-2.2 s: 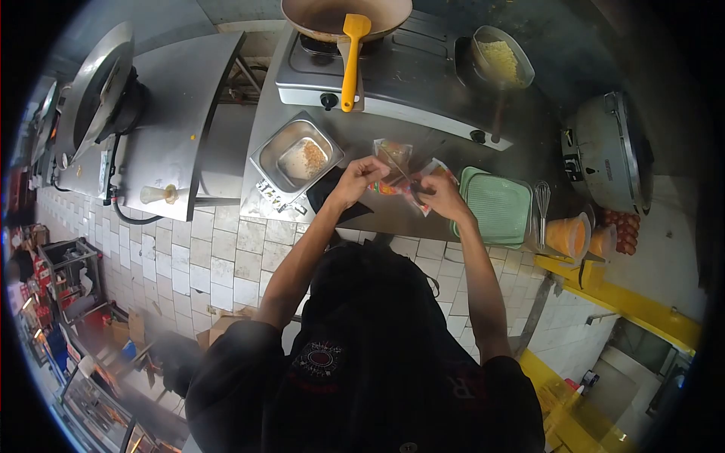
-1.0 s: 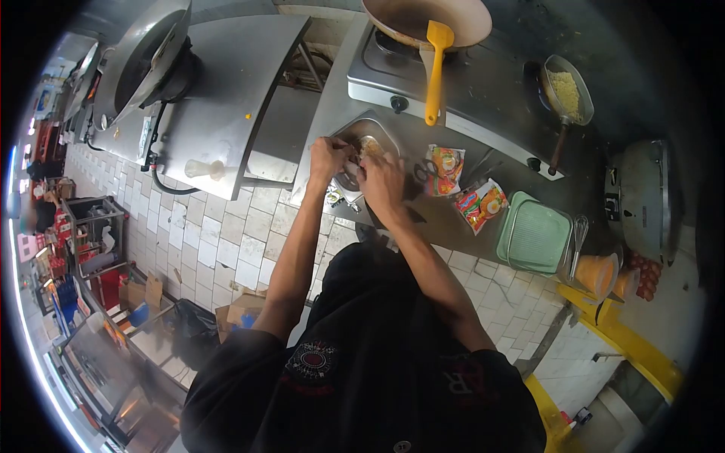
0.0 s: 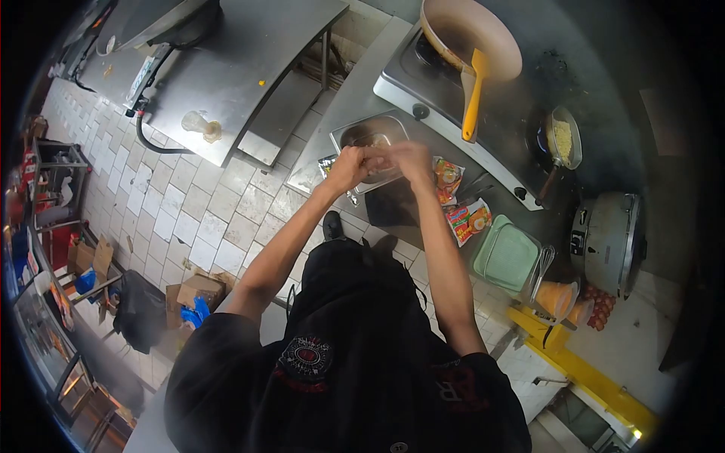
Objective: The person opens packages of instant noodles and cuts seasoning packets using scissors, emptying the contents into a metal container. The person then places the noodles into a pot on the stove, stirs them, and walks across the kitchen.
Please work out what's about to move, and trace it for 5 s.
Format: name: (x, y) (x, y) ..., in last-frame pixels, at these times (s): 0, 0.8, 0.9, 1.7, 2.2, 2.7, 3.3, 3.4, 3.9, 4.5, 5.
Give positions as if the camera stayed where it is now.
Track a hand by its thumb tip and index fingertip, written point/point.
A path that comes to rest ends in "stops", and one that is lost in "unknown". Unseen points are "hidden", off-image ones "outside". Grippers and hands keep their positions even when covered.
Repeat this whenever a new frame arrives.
clear sauce and oil sachet: (379, 156) (381, 152) (381, 152) (382, 153) (394, 149) (383, 145) (382, 145) (384, 144) (387, 143) (393, 153) (384, 141)
left hand: (381, 162)/(382, 156) (382, 160)/(380, 148) (384, 160)/(381, 148) (384, 159)/(381, 141) (389, 160)/(382, 150) (388, 149)/(394, 149) (392, 149)/(394, 150) (392, 147)/(395, 148) (391, 142)/(397, 143) (384, 147)/(393, 148) (382, 142)/(390, 140)
right hand: (390, 155)/(390, 149) (389, 149)/(387, 144) (389, 150)/(388, 145) (386, 157)/(390, 148) (403, 141)/(406, 142) (399, 146)/(400, 149) (394, 146)/(398, 147) (397, 147)/(401, 149) (400, 149)/(401, 154) (393, 153)/(403, 162) (383, 141)/(397, 151)

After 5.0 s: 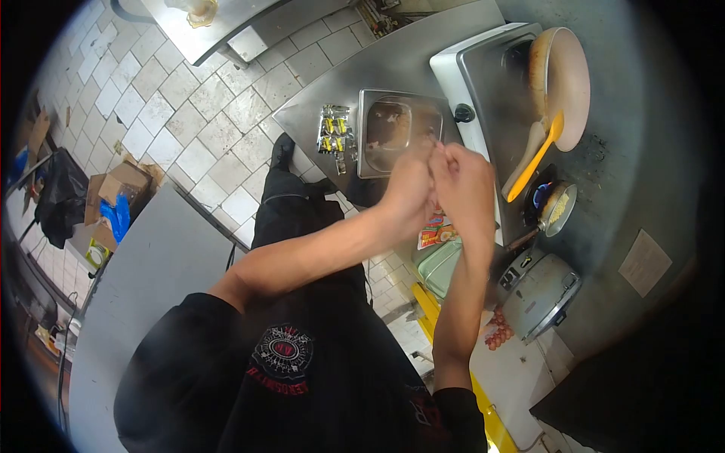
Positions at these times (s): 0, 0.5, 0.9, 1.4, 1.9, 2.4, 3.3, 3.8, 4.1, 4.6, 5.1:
clear sauce and oil sachet: (432, 147) (415, 152) (407, 152) (438, 434) outside (472, 363) (442, 175) (465, 231) hidden hidden hidden
opened instant noodle wrapper: (430, 203) (430, 203) (430, 203) (430, 203) (430, 203) (430, 203) (432, 186) (466, 241) (462, 250) (458, 241) (446, 254)
silver foil seasoning sachet: (335, 144) (335, 144) (335, 144) (330, 142) (323, 133) (327, 135) (324, 145) (348, 194) (462, 241) (461, 232) (442, 234)
left hand: (425, 142)/(438, 151) (409, 136)/(423, 149) (322, 151)/(326, 139) (334, 150)/(347, 131) (331, 143)/(340, 131) (330, 139)/(337, 133) (326, 150)/(323, 148) (355, 199)/(357, 196) (477, 245)/(484, 246) (461, 248)/(467, 239) (448, 254)/(448, 236)
right hand: (433, 151)/(438, 168) (422, 149)/(422, 162) (419, 163)/(418, 169) (441, 402)/(453, 404) (469, 445)/outside (477, 355)/(477, 360) (442, 185)/(440, 190) (461, 248)/(462, 242) (454, 266)/(458, 254) (454, 274)/(459, 266) (438, 273)/(442, 268)

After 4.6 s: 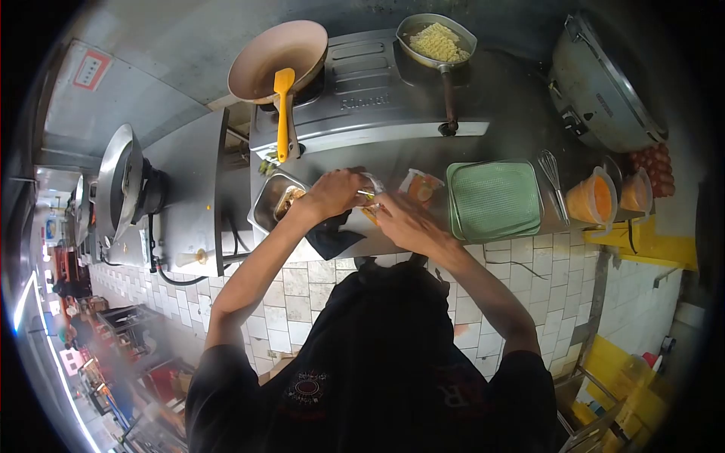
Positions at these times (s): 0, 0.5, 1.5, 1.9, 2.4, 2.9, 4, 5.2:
opened instant noodle wrapper: (369, 197) (379, 215) (362, 213) (336, 219) (223, 289) (222, 288) (250, 266) (274, 269)
colorful instant noodle packet: (420, 187) (420, 187) (420, 187) (420, 187) (420, 187) (420, 187) (428, 201) (413, 220)
silver foil seasoning sachet: (366, 190) (371, 207) hidden hidden hidden hidden hidden hidden
silver and yellow foil sachet: (267, 168) (267, 168) (267, 168) (267, 168) (244, 209) (228, 213) (389, 191) (337, 214)
left hand: (362, 200)/(365, 189) (374, 214)/(368, 204) (359, 233)/(356, 208) (341, 246)/(330, 228) (225, 306)/(216, 300) (220, 304)/(214, 300) (247, 286)/(237, 270) (261, 288)/(253, 265)
right hand: (382, 220)/(379, 211) (385, 234)/(385, 227) (374, 214)/(385, 211) (332, 216)/(341, 214) (229, 208)/(234, 200) (222, 215)/(224, 210) (393, 193)/(398, 183) (345, 224)/(351, 218)

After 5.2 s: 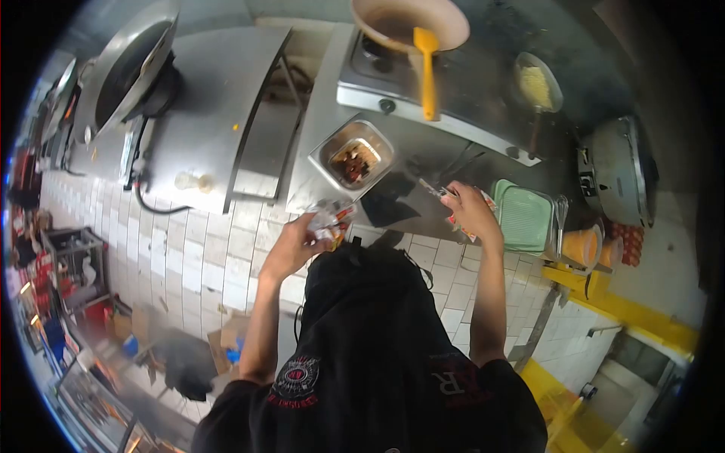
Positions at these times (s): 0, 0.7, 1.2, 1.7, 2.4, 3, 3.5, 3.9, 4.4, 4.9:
opened instant noodle wrapper: (330, 223) (386, 238) (409, 246) (425, 260) (457, 201) (450, 183) (449, 182) (449, 182) (460, 196) (501, 275)
silver and yellow foil sachet: (434, 189) (410, 246) (427, 255) hidden hidden hidden hidden hidden hidden hidden
black cloth: (387, 200) (387, 200) (387, 200) (387, 200) (387, 200) (394, 194) (389, 196) (391, 188) (408, 202) (408, 202)
left hand: (328, 244)/(321, 214) (382, 254)/(385, 224) (422, 273)/(419, 255) (442, 290)/(447, 269) (396, 218)/(394, 194) (380, 210)/(384, 196) (374, 216)/(376, 207) (423, 203)/(437, 192) (450, 197)/(469, 180) (486, 292)/(510, 262)
right hand: (443, 202)/(447, 198) (390, 225)/(401, 222) (435, 258)/(436, 251) (452, 284)/(449, 272) (480, 212)/(489, 207) (448, 207)/(462, 194) (401, 210)/(404, 204) (428, 231)/(431, 224) (469, 260)/(472, 258) (513, 285)/(519, 287)

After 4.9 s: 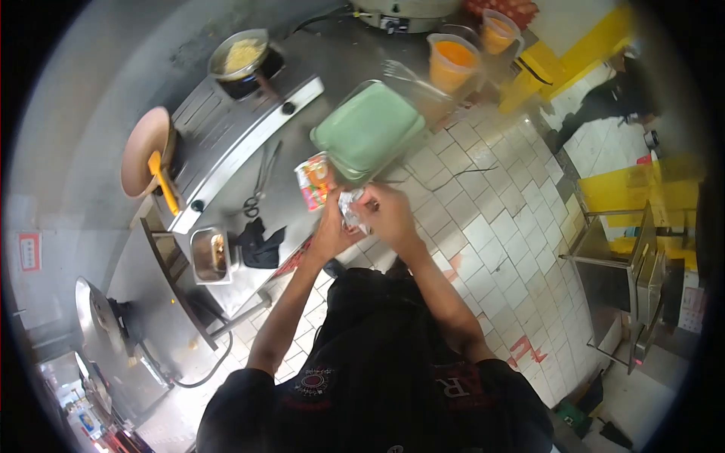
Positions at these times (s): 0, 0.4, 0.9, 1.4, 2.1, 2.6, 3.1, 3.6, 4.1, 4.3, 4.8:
opened instant noodle wrapper: (352, 208) (446, 202) (522, 126) (543, 82) (540, 74) (534, 69) hidden hidden hidden hidden hidden
left hand: (368, 231)/(346, 190) (457, 211)/(440, 176) (530, 139)/(534, 119) (553, 91)/(547, 77) (551, 77)/(535, 69) (537, 70)/(527, 71) (518, 107)/(515, 112) (521, 155)/(517, 156) (510, 201)/(505, 202) (488, 224)/(485, 224) (435, 259)/(438, 260)
right hand: (356, 208)/(365, 202) (464, 196)/(470, 188) (555, 121)/(555, 120) (570, 163)/(568, 165) (575, 127)/(573, 131) (585, 138)/(584, 142) (571, 87)/(567, 91) (554, 123)/(551, 126) (526, 129)/(527, 134) (495, 136)/(498, 141) (430, 185)/(425, 188)

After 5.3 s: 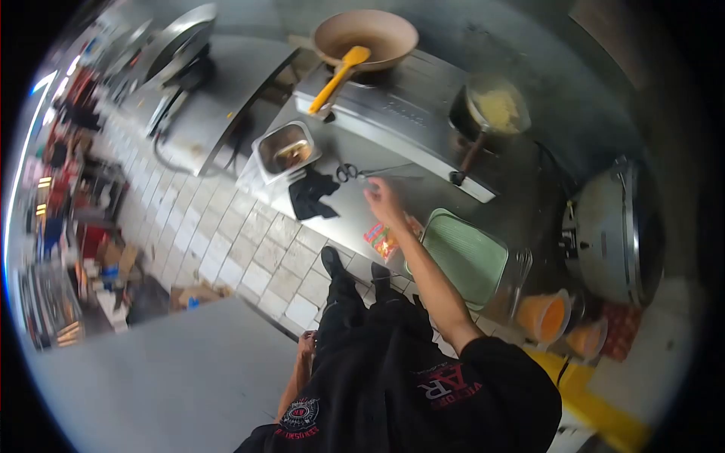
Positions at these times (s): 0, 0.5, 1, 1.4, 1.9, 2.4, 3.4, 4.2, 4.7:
metal tongs: (387, 171) (393, 178) (518, 117) (500, 106) (501, 110) (502, 108) (515, 111) (511, 105) (514, 103)
left hand: (316, 329)/(316, 331) (280, 234)/(282, 238) (303, 246)/(305, 249) (303, 257)/(304, 260) (299, 254)/(301, 257) (302, 260)/(304, 263) (300, 263)/(301, 266) stops
right hand: (367, 193)/(372, 185) (384, 204)/(388, 196) (536, 125)/(535, 121) (518, 117)/(514, 111) (520, 112)/(514, 108) (521, 112)/(514, 106) (535, 113)/(531, 110) (524, 110)/(524, 111) (528, 108)/(528, 110)

